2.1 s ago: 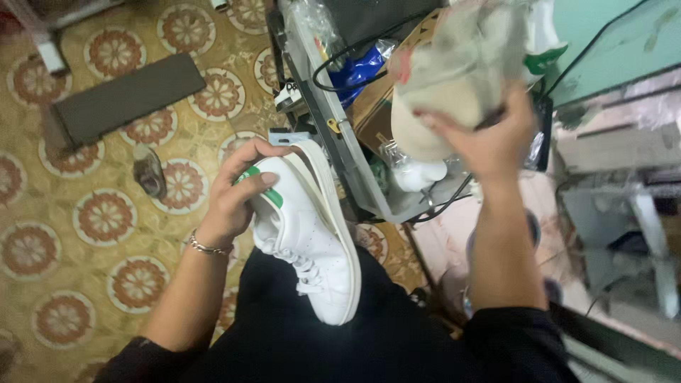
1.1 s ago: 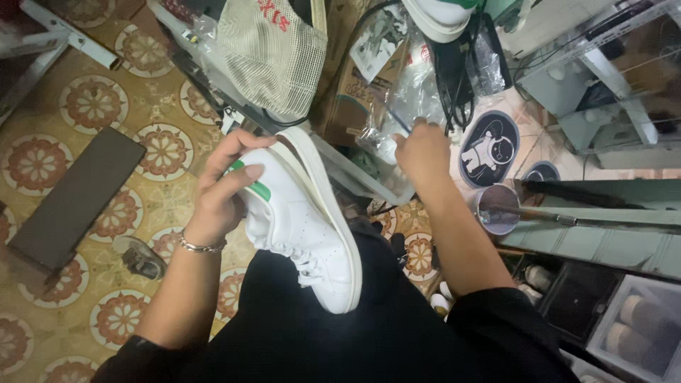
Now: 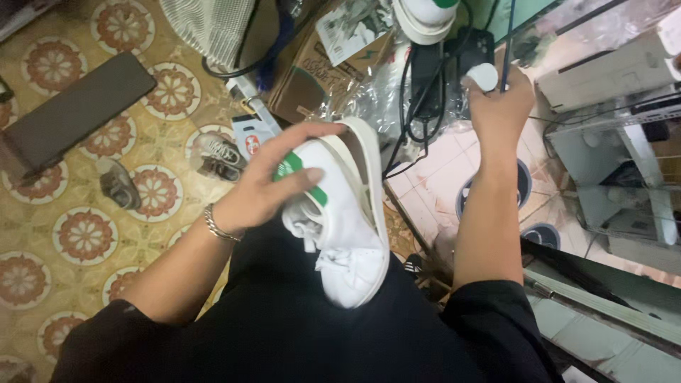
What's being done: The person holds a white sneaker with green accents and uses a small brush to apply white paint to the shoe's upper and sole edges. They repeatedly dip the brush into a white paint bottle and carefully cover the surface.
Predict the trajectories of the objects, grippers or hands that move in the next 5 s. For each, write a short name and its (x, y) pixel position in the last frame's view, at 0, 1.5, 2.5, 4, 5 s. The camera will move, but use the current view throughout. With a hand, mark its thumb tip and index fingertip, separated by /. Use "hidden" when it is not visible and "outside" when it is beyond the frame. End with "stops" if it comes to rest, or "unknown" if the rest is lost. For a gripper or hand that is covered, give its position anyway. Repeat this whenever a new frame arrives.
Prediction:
white sneaker with green heel tab: (340, 213) (295, 203) (295, 200) (298, 188) (295, 189)
thin blue paintbrush: (508, 51) (420, 157) (389, 138) (459, 162) (381, 144)
white bottle lid: (482, 78) (453, 67) hidden hidden hidden
left hand: (319, 173)/(336, 132) (284, 191)/(306, 180) (312, 202)/(318, 207) (315, 216)/(332, 211) (306, 210)/(317, 205)
right hand: (473, 78)/(487, 73) (403, 147)/(413, 145) (385, 138)/(382, 136) (514, 176)/(526, 169) (369, 141)/(369, 137)

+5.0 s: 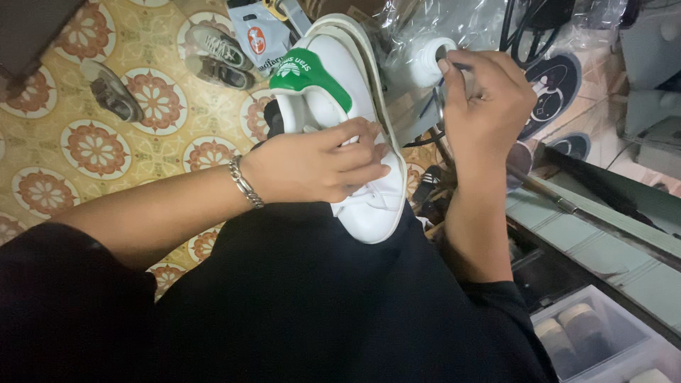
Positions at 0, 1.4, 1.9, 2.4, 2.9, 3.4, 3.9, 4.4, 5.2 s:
white sneaker with green heel tab: (346, 133) (348, 128) (349, 127) (351, 125) stops
thin blue paintbrush: (466, 68) (572, 93) (584, 103) (577, 112) (571, 140) (525, 226) (492, 247) (487, 255) (492, 245)
left hand: (362, 162)/(374, 154) (374, 169)/(376, 156) (374, 161)/(378, 153) (374, 161)/(375, 152) (375, 161)/(378, 152) (370, 151)/(372, 147) (373, 145)/(371, 147) stops
right hand: (448, 62)/(449, 57) (642, 109)/(655, 109) (635, 109)/(656, 116) (607, 116)/(633, 133) (587, 140)/(620, 168) (545, 239)/(564, 263) (496, 262)/(513, 276) (493, 278)/(514, 296) (504, 251)/(518, 271)

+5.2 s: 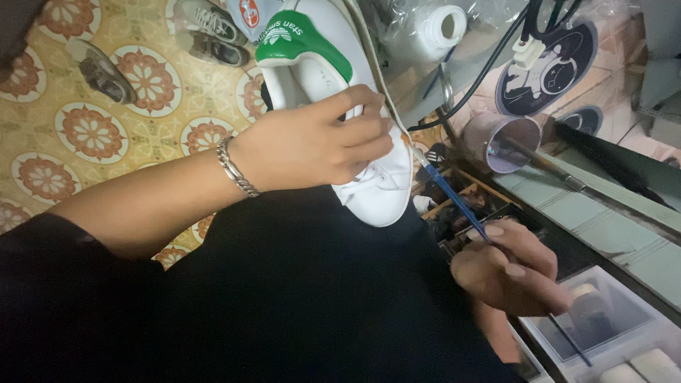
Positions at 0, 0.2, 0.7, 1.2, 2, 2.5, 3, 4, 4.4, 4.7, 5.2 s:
white sneaker with green heel tab: (343, 109) (342, 108) (343, 108) (341, 108) (342, 108) (341, 107) (338, 110) (331, 112) stops
thin blue paintbrush: (493, 243) (478, 250) (475, 246) (476, 248) (495, 252) (502, 250) (552, 207) (481, 31) (473, 32) (486, 31) (595, 78)
left hand: (368, 136)/(366, 136) (370, 139)/(369, 135) (368, 138)/(374, 133) (367, 140)/(369, 135) (366, 138)/(363, 135) (367, 142)/(368, 135) (361, 142)/(377, 140) (368, 150)/(359, 143) (364, 151)/(360, 143) (365, 147)/(357, 138) (370, 157)/(360, 142)
right hand: (505, 249)/(520, 271) (488, 256)/(509, 283) (473, 250)/(493, 274) (481, 253)/(503, 282) (497, 246)/(525, 275) (491, 260)/(515, 266) (648, 264)/(623, 266) (485, 25)/(471, 18) (459, 29)/(456, 27) (495, 24)/(492, 15) outside

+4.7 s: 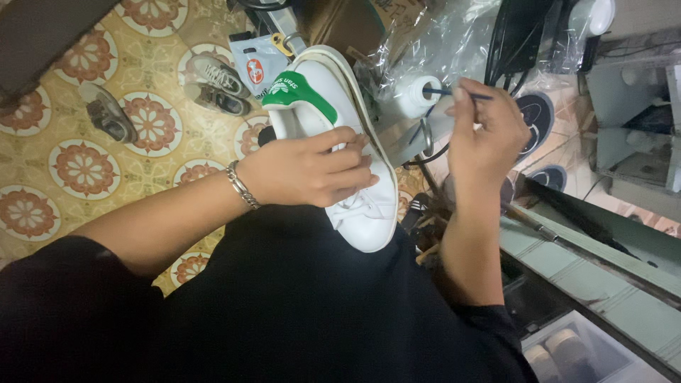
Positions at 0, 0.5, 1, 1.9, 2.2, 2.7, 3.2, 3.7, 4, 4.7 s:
thin blue paintbrush: (458, 94) (539, 130) (543, 135) (457, 221) (442, 221) (431, 219) (423, 214) (426, 217) (447, 229) (442, 209)
left hand: (366, 176)/(359, 168) (370, 184)/(362, 171) (369, 179)/(355, 174) (368, 163)/(342, 172) (376, 171)/(343, 170) (374, 170)/(344, 171) (369, 160)/(342, 169) stops
right hand: (464, 89)/(462, 83) (605, 145)/(607, 146) (601, 153)/(607, 161) (496, 261)/(502, 276) (470, 254)/(489, 274) (450, 264)/(480, 283) (430, 256)/(459, 270) (422, 252)/(461, 269) (473, 266)/(491, 287) (475, 245)/(492, 263)

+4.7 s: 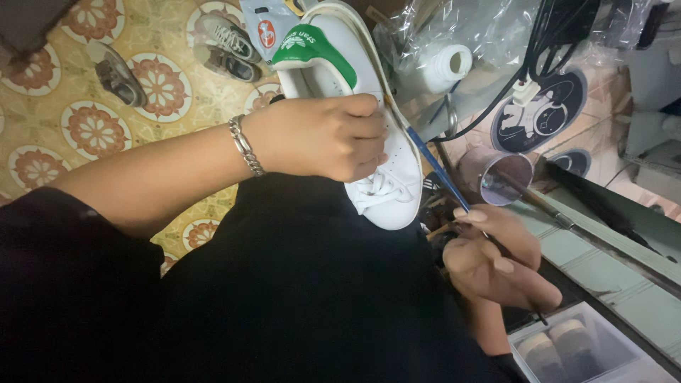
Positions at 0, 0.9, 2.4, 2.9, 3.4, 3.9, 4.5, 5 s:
thin blue paintbrush: (463, 204) (467, 223) (495, 82) (473, 64) (479, 63) (575, 113) (598, 138) (519, 178)
right hand: (497, 247)/(514, 267) (498, 270)/(513, 280) (487, 73)/(491, 73) (456, 62)/(455, 64) (457, 62)/(461, 72) (615, 118)/(635, 125) (646, 157)/(665, 168) (578, 207)/(593, 217)

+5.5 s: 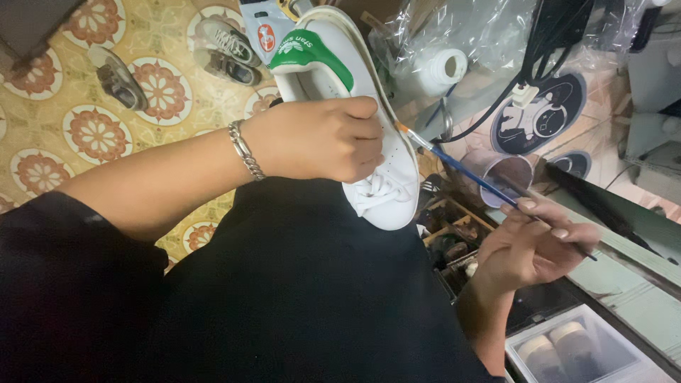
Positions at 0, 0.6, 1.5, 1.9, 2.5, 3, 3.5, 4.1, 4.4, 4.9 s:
white sneaker with green heel tab: (352, 118) (351, 118) (353, 121) (351, 120) (351, 120) (352, 119) (351, 121) (343, 123) (337, 118) (335, 137)
thin blue paintbrush: (496, 191) (501, 206) (503, 212) (503, 212) (510, 206) (479, 216) (450, 195) (552, 145) (511, 108) (475, 76)
left hand: (372, 134)/(348, 153) (375, 136)/(349, 153) (372, 137)/(349, 155) (371, 134)/(348, 154) (372, 136)/(349, 155) (372, 134)/(350, 152) (373, 142)/(348, 154) (340, 131)/(372, 160) (346, 149)/(373, 122) (322, 130)/(337, 151)
right hand: (541, 215)/(559, 234) (540, 236)/(559, 255) (529, 251)/(562, 262) (553, 259)/(559, 259) (548, 231)/(572, 258) (504, 254)/(520, 273) (456, 247)/(456, 245) (600, 164)/(611, 177) (522, 107)/(558, 107) (481, 70)/(470, 75)

